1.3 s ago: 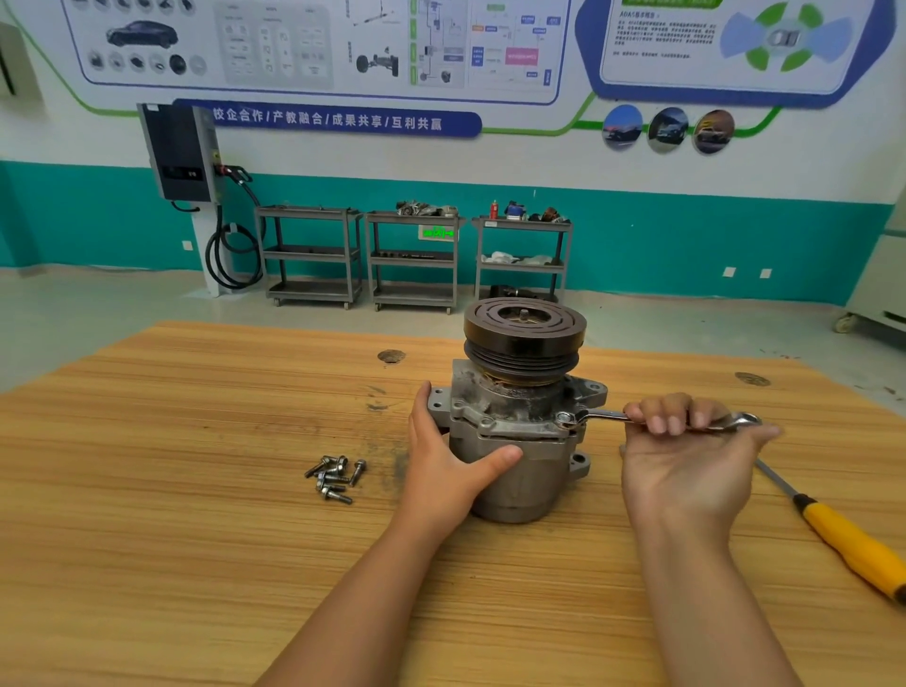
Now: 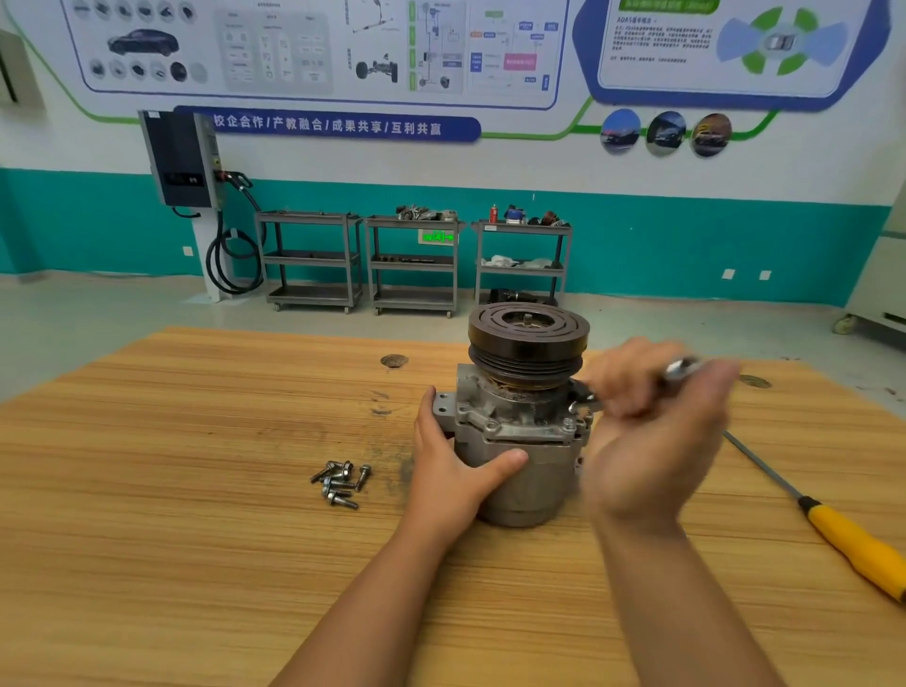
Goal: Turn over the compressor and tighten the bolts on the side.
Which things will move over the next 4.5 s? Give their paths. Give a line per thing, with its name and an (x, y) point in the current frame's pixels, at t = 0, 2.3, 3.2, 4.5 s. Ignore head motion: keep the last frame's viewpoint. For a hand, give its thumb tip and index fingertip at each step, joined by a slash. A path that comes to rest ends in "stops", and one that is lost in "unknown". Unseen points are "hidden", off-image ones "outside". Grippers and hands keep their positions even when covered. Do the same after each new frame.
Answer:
silver ring wrench: (634, 385) hidden (665, 429) hidden
right hand: (717, 341)/(624, 405) (544, 293)/(517, 372) (770, 425)/(706, 444) (534, 336)/(501, 398)

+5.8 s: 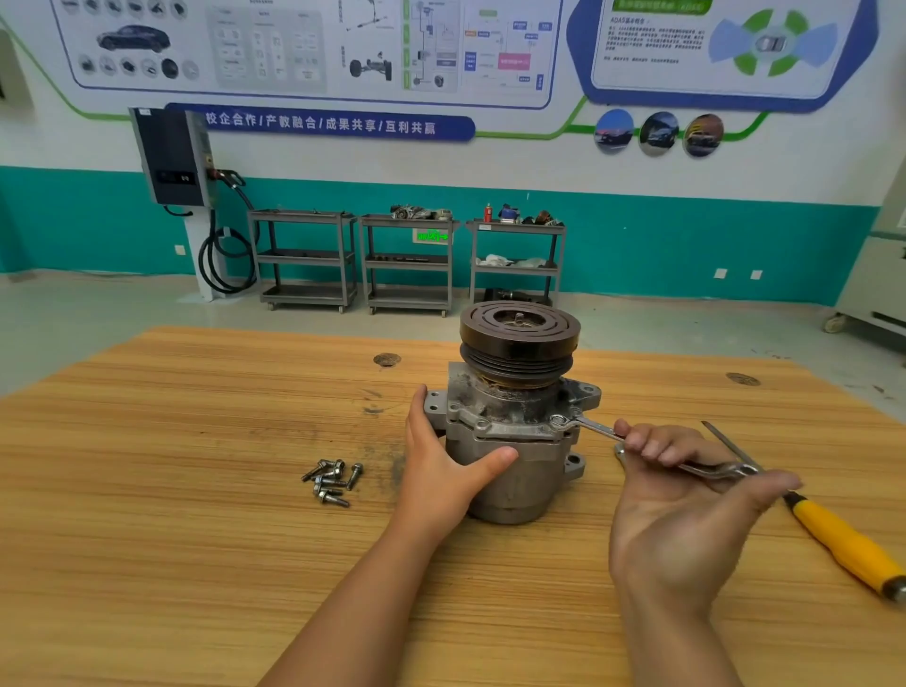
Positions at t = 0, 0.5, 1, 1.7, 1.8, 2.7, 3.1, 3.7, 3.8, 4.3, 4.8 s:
metal compressor with pulley: (514, 414) (513, 406) (494, 410) (513, 415) (514, 414) hidden hidden (512, 416) stops
silver ring wrench: (655, 449) (499, 459) (564, 431) (628, 403) (631, 406) (483, 430) (463, 408) (622, 486) (618, 489) (607, 499) (608, 500)
left hand: (517, 451)/(426, 374) (489, 438)/(425, 385) (502, 447)/(426, 376) (515, 451)/(427, 374) (513, 451)/(426, 375) unknown
right hand: (795, 464)/(657, 455) (458, 470)/(458, 476) (508, 341)/(501, 412) (708, 374)/(669, 399) (716, 381)/(671, 405) (395, 429)/(420, 429) (403, 396)/(401, 410) (672, 414)/(652, 448) (663, 420)/(646, 451) (648, 436)/(636, 461) (651, 436)/(637, 461)

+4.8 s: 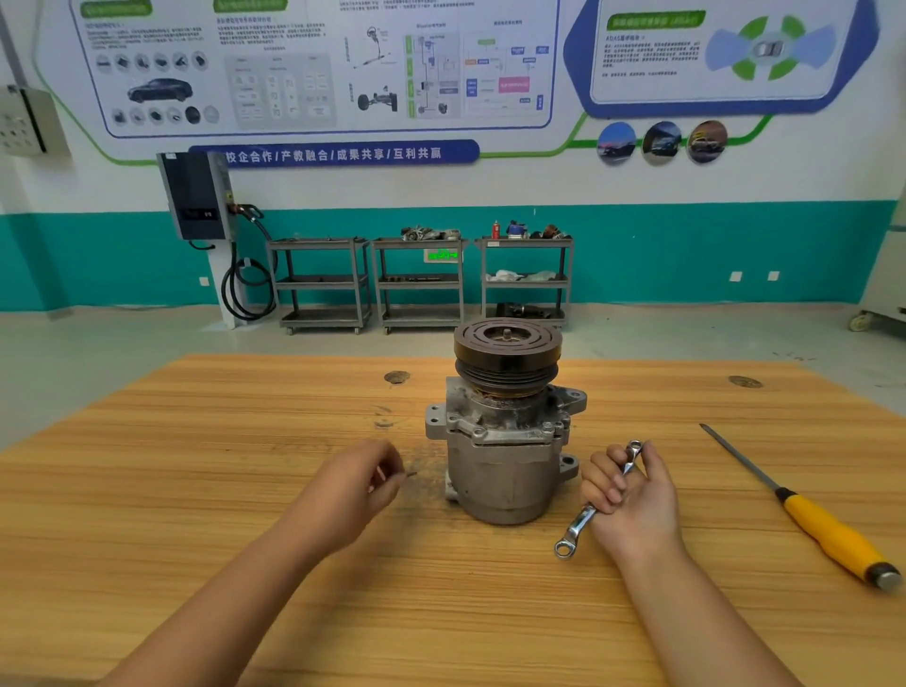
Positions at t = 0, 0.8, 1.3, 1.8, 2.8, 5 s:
metal compressor with pulley: (504, 424) (504, 424) (504, 424) (504, 424) (523, 430) (512, 427)
silver ring wrench: (599, 499) (597, 501) (596, 501) (596, 501) (614, 397) hidden
small steel bolt: (405, 475) (475, 415) (478, 417) (478, 425) (478, 425) hidden
left hand: (405, 471)/(404, 476) (481, 415)/(485, 393) (485, 414)/(489, 400) (487, 445)/(489, 408) (538, 472)/(466, 403) (521, 471)/(468, 404)
right hand: (638, 438)/(623, 461) (638, 439)/(619, 461) (638, 437)/(621, 461) (637, 439)/(618, 461) (694, 358)/(662, 395) (548, 332)/(509, 390)

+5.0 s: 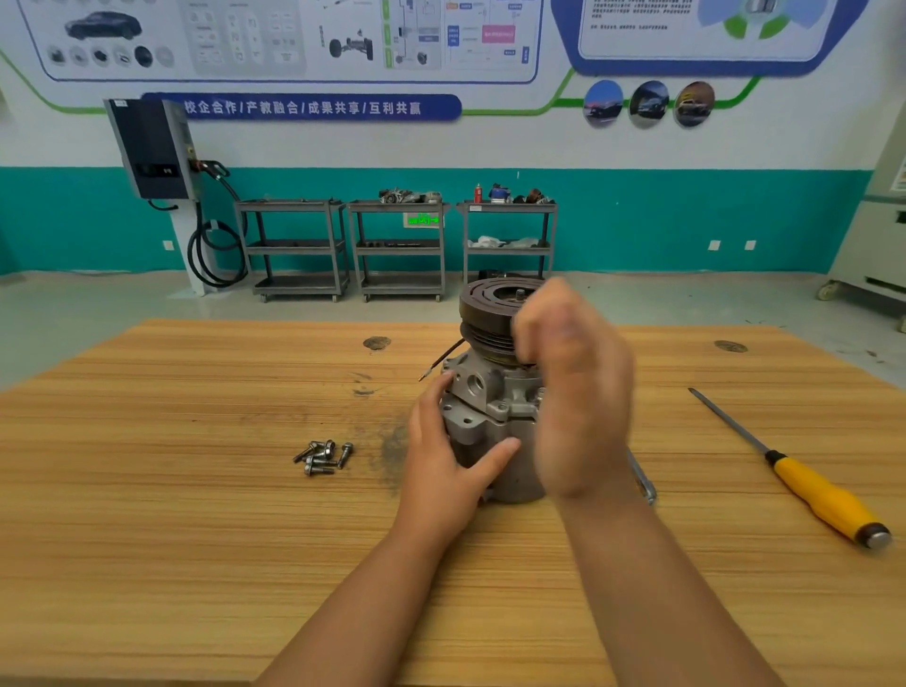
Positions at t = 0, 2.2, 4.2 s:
right hand: (561, 272)/(510, 346) (562, 286)/(489, 363) (552, 301)/(496, 355)

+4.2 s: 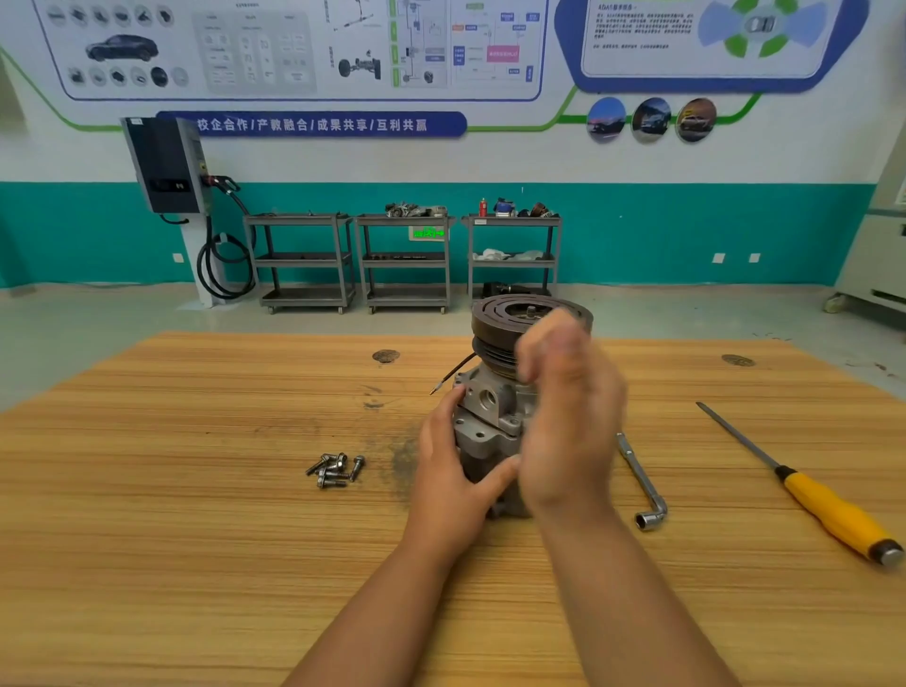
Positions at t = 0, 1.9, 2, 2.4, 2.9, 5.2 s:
metal compressor with pulley: (510, 408) hidden (532, 389) (546, 387) (524, 409) (519, 409)
silver ring wrench: hidden (481, 411) (471, 406) (478, 361) (634, 383) (583, 364)
right hand: (571, 324)/(515, 374) (413, 413)/(448, 425) (408, 404)/(438, 416) (442, 348)/(428, 368) (696, 329)/(676, 378) (607, 322)/(564, 390)

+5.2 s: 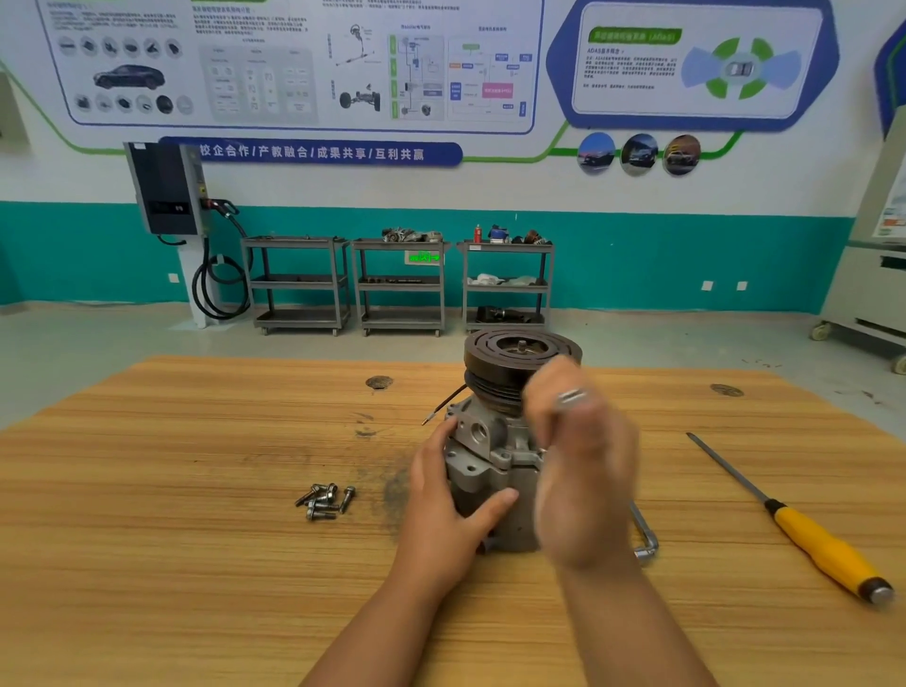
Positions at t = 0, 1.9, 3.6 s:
silver ring wrench: (569, 408) (580, 416) (597, 402)
right hand: (590, 369)/(551, 432) (607, 360)/(548, 439) (657, 373)/(564, 414)

